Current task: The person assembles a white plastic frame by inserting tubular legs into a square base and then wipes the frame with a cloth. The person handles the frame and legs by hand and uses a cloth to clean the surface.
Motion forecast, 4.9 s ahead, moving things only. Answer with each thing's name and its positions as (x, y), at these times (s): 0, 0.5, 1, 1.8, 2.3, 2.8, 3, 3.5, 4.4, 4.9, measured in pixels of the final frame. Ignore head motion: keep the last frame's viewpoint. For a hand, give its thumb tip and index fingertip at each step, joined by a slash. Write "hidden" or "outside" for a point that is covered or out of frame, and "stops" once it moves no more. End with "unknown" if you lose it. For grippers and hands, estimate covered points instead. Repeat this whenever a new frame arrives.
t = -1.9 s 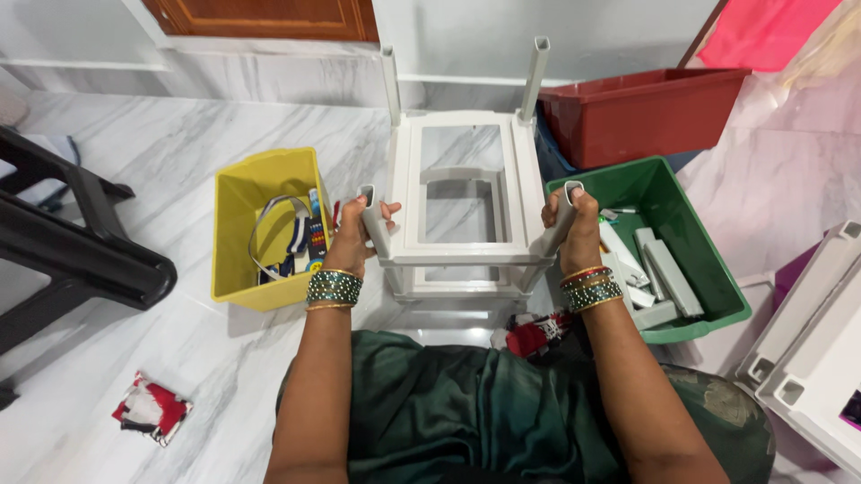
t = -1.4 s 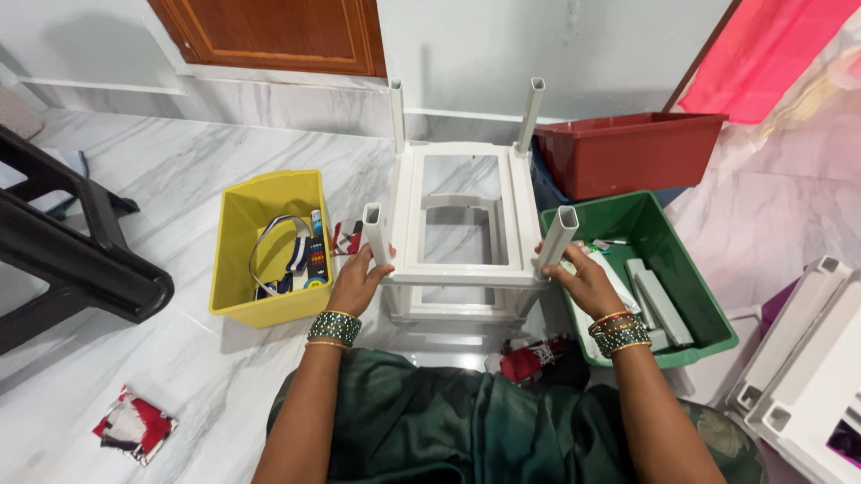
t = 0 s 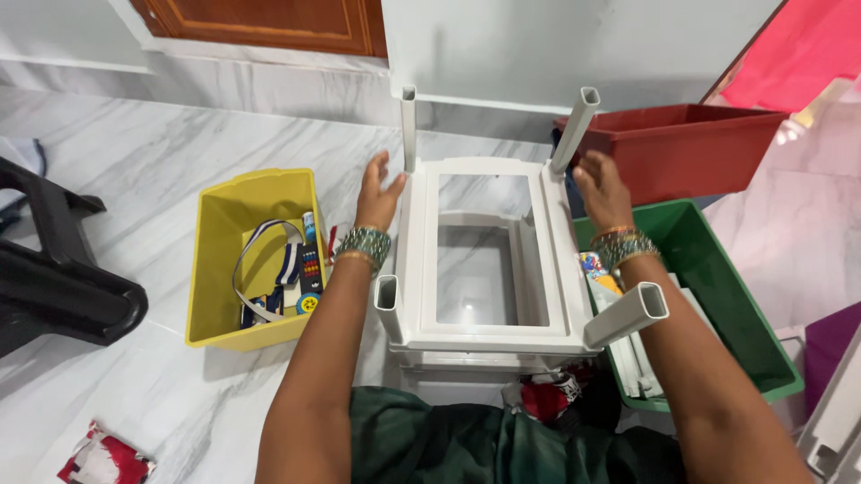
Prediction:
white plastic rack with upright tubular legs: (484, 255) (486, 263) (488, 265) (489, 255) (487, 231) (504, 231) stops
red, white and black patterned cloth: (549, 394) (549, 394) (549, 394) (549, 394) (549, 394) (549, 394) (549, 394) (566, 399) outside outside
white rectangular plastic frame: (848, 444) (848, 444) (848, 444) (848, 444) (848, 444) (848, 444) (848, 444) (848, 444) (848, 444) outside
left hand: (403, 178)/(385, 153) (421, 166)/(407, 135) (422, 169)/(405, 142) (404, 334)/(389, 305) (408, 295)/(391, 268) (416, 348)/(393, 332) (438, 365)/(425, 349) (563, 406)/(561, 381) outside (681, 451)/(682, 453)
right hand: (576, 170)/(585, 153) (562, 156)/(575, 134) (563, 159)/(574, 136) (586, 348)/(593, 328) (585, 316)/(585, 313) (599, 360)/(611, 324) (686, 419)/(695, 386) outside outside outside

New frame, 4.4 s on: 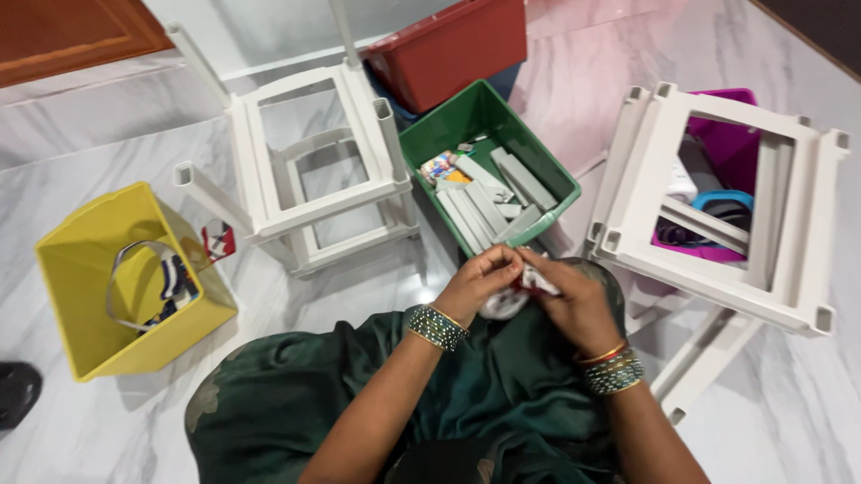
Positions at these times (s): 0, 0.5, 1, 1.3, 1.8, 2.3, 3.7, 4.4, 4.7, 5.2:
red, white and black patterned cloth: (515, 286) (631, 272) (601, 266) (469, 338) (582, 254) (474, 237) (478, 253) (438, 297) (458, 272) (572, 120)
white rectangular plastic frame: (724, 202) (739, 193) (759, 131) (564, 227) (514, 260) (523, 250) (515, 257) (527, 254) (515, 253) (510, 267)
left hand: (515, 270)/(521, 268) (483, 259)/(487, 261) (464, 271)/(476, 269) (459, 302)/(469, 257) (375, 305)/(402, 256) (395, 339)/(408, 267) (372, 336)/(404, 261) (357, 314)/(410, 263) (379, 310)/(401, 261) (379, 306)/(400, 255)
right hand: (531, 289)/(526, 250) (661, 275)/(665, 236) (642, 271)/(646, 230) (500, 361)/(476, 301) (617, 221)/(634, 215) (417, 291)/(397, 260) (436, 278)/(421, 244) (407, 345)/(368, 316) (441, 286)/(398, 264) (553, 103)/(569, 78)

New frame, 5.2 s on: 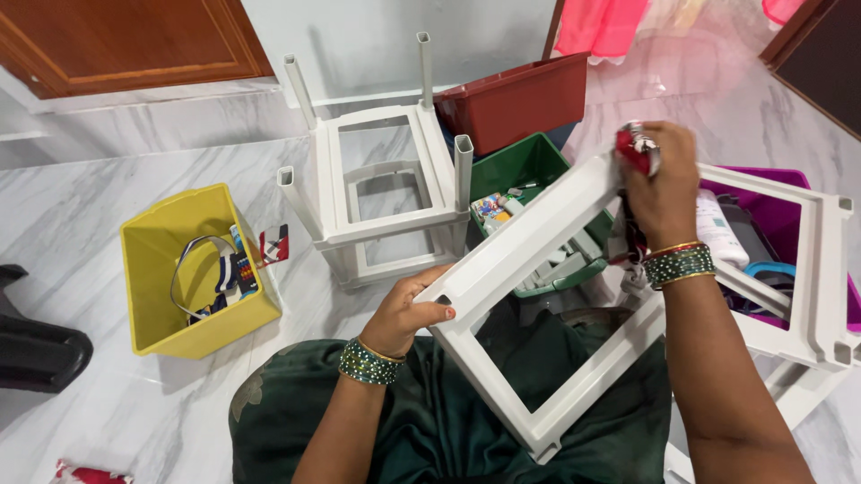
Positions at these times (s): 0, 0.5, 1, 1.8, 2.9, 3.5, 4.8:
red, white and black patterned cloth: (635, 168) (586, 230) (481, 373) (471, 353) (655, 333) (623, 409) (592, 244)
white rectangular plastic frame: (558, 298) (552, 300) (566, 296) (572, 290) (572, 285) (576, 287) (567, 308)
left hand: (449, 310)/(467, 269) (455, 292)/(467, 267) (453, 280)/(464, 265) (457, 284)/(468, 271) (470, 296)/(480, 270) (466, 285)/(475, 260) (457, 288)/(471, 264)
right hand: (623, 150)/(641, 130) (584, 224)/(584, 201) (477, 379)/(463, 342) (468, 354)/(458, 313) (654, 360)/(631, 343) (612, 408)/(592, 384) (609, 233)/(597, 214)

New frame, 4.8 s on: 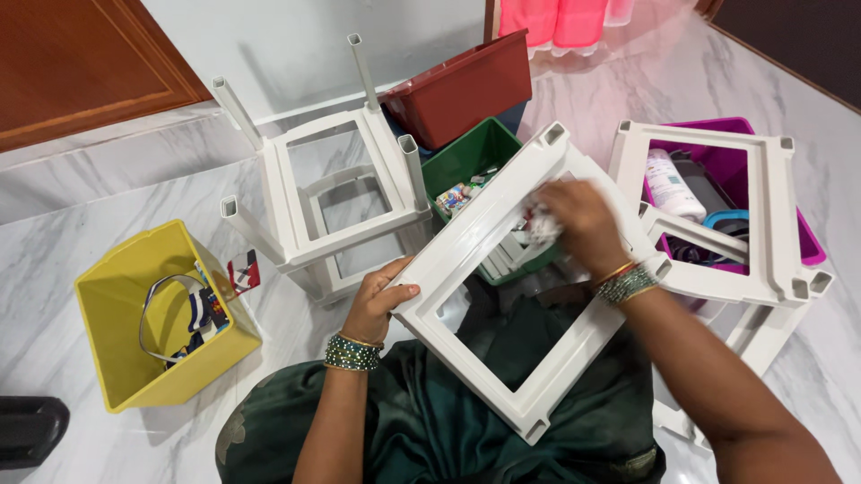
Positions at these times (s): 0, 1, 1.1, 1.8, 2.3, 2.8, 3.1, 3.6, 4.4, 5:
red, white and black patterned cloth: (541, 222) (635, 237) (593, 224) (539, 210) (709, 125) (677, 87) (603, 152) (375, 235) (359, 252) (363, 259)
white rectangular plastic frame: (525, 289) (527, 101) (474, 73) (271, 86) (412, 111) (466, 46) (453, 218) (460, 260) (467, 251) (472, 253)
left hand: (413, 288)/(427, 261) (312, 240)/(322, 225) (404, 286)/(410, 265) (237, 264)/(232, 218) (208, 236)/(254, 179) (218, 220)/(264, 179) (289, 242)/(289, 208) (326, 259)/(329, 222) (320, 259)/(354, 223) (332, 247)/(358, 220)
right hand: (555, 208)/(540, 192) (691, 177)/(659, 177) (634, 176)/(601, 169) (536, 178)/(552, 131) (609, 101)/(655, 30) outside (555, 50)/(583, 58) (387, 263)/(383, 204) (380, 291)/(353, 269) (383, 291)/(360, 271)

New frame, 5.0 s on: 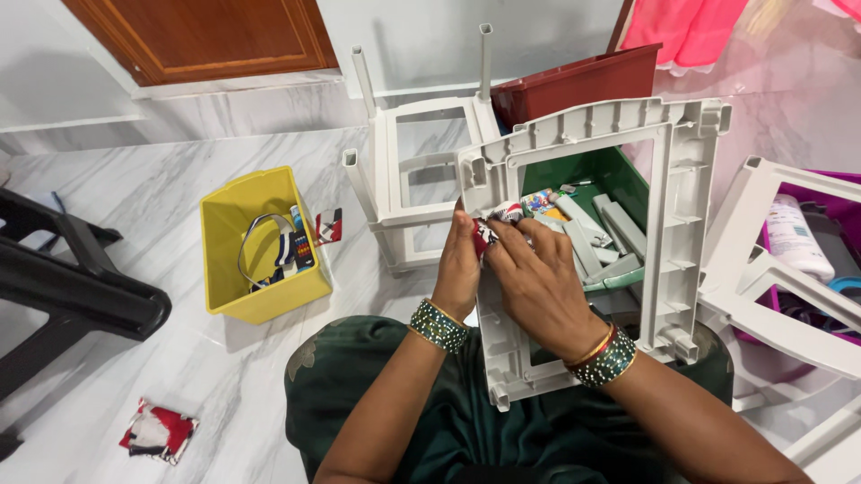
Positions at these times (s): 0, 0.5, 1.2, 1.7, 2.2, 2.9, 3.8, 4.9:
red, white and black patterned cloth: (495, 229) (498, 283) (522, 287) (509, 318) (516, 368) (532, 375) (585, 396) (603, 435)
white rectangular plastic frame: (589, 253) (580, 257) (569, 238) (581, 234) (571, 235) (561, 246) (552, 251) (543, 252)
left hand: (459, 215)/(480, 198) (451, 212)/(464, 199) (454, 198)/(459, 183) (475, 200)/(478, 179) (470, 204)/(475, 186) (462, 210)/(459, 196) (456, 216)/(453, 203) (453, 225)/(450, 214)
right hand: (505, 263)/(490, 239) (529, 315)/(503, 293) (551, 326)/(525, 300) (523, 361)/(505, 339) (541, 386)/(519, 362) (565, 407)/(542, 376) (603, 404)/(587, 376) (581, 395)/(575, 390)

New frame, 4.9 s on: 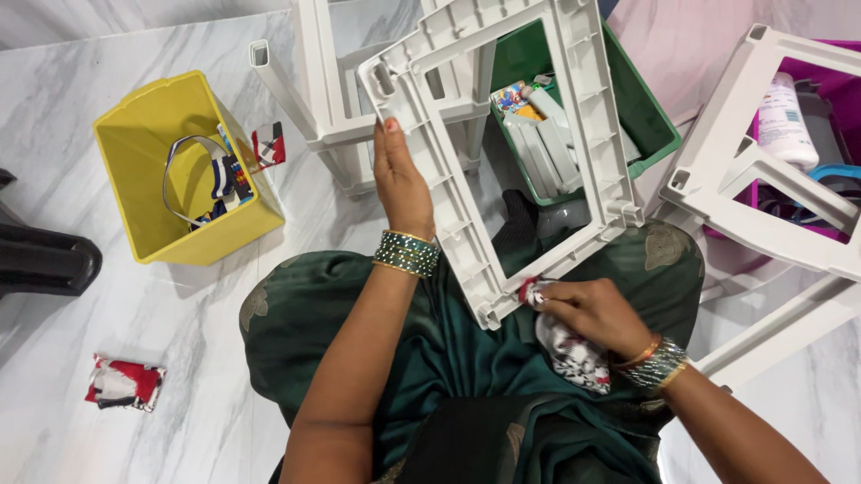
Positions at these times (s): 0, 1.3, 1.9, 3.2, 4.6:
red, white and black patterned cloth: (565, 339) (581, 340) (572, 342) (590, 279) (640, 182)
white rectangular plastic frame: (500, 151) (502, 171) (503, 166) (515, 165) (540, 175)
left hand: (388, 126)/(387, 111) (368, 129)/(369, 120) (371, 140)/(380, 125) (386, 135)/(399, 124) (400, 135)/(407, 116)
right hand: (544, 303)/(537, 298) (597, 306)/(587, 276) (589, 295)/(578, 279) (629, 213)/(624, 196) (620, 133)/(670, 72)

